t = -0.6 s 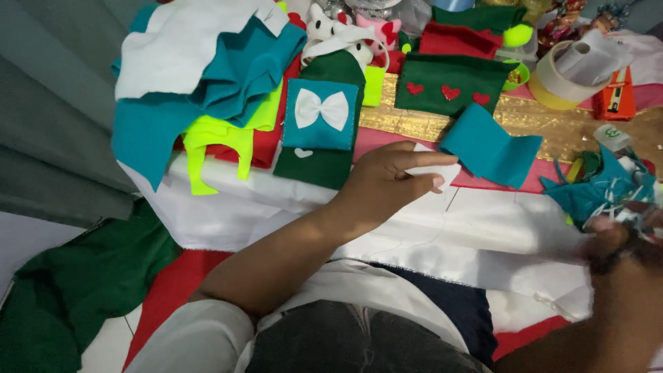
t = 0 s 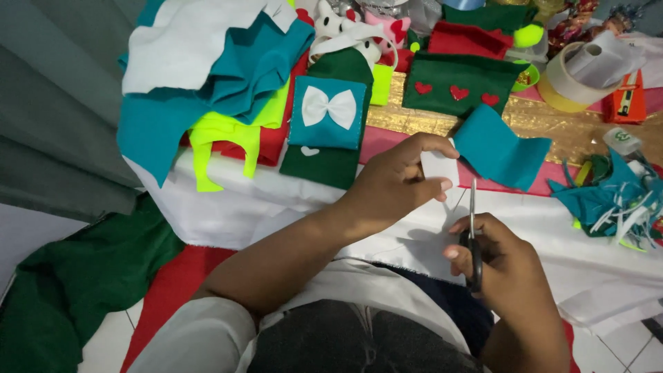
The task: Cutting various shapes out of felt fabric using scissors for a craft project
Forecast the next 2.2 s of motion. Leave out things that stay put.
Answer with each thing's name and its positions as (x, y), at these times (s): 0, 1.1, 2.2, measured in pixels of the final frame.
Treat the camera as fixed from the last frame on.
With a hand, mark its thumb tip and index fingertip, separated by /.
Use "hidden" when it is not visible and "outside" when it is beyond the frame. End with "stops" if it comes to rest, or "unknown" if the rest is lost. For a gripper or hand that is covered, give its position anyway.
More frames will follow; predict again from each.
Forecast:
small white felt piece: (440, 169) (453, 177) (450, 173)
black-handled scissors: (472, 236) (468, 236) (451, 238)
left hand: (442, 192)/(451, 157) (448, 196)/(467, 161) (450, 199)/(465, 150)
right hand: (447, 255)/(452, 235) (436, 256)/(455, 234) (418, 251)/(436, 236)

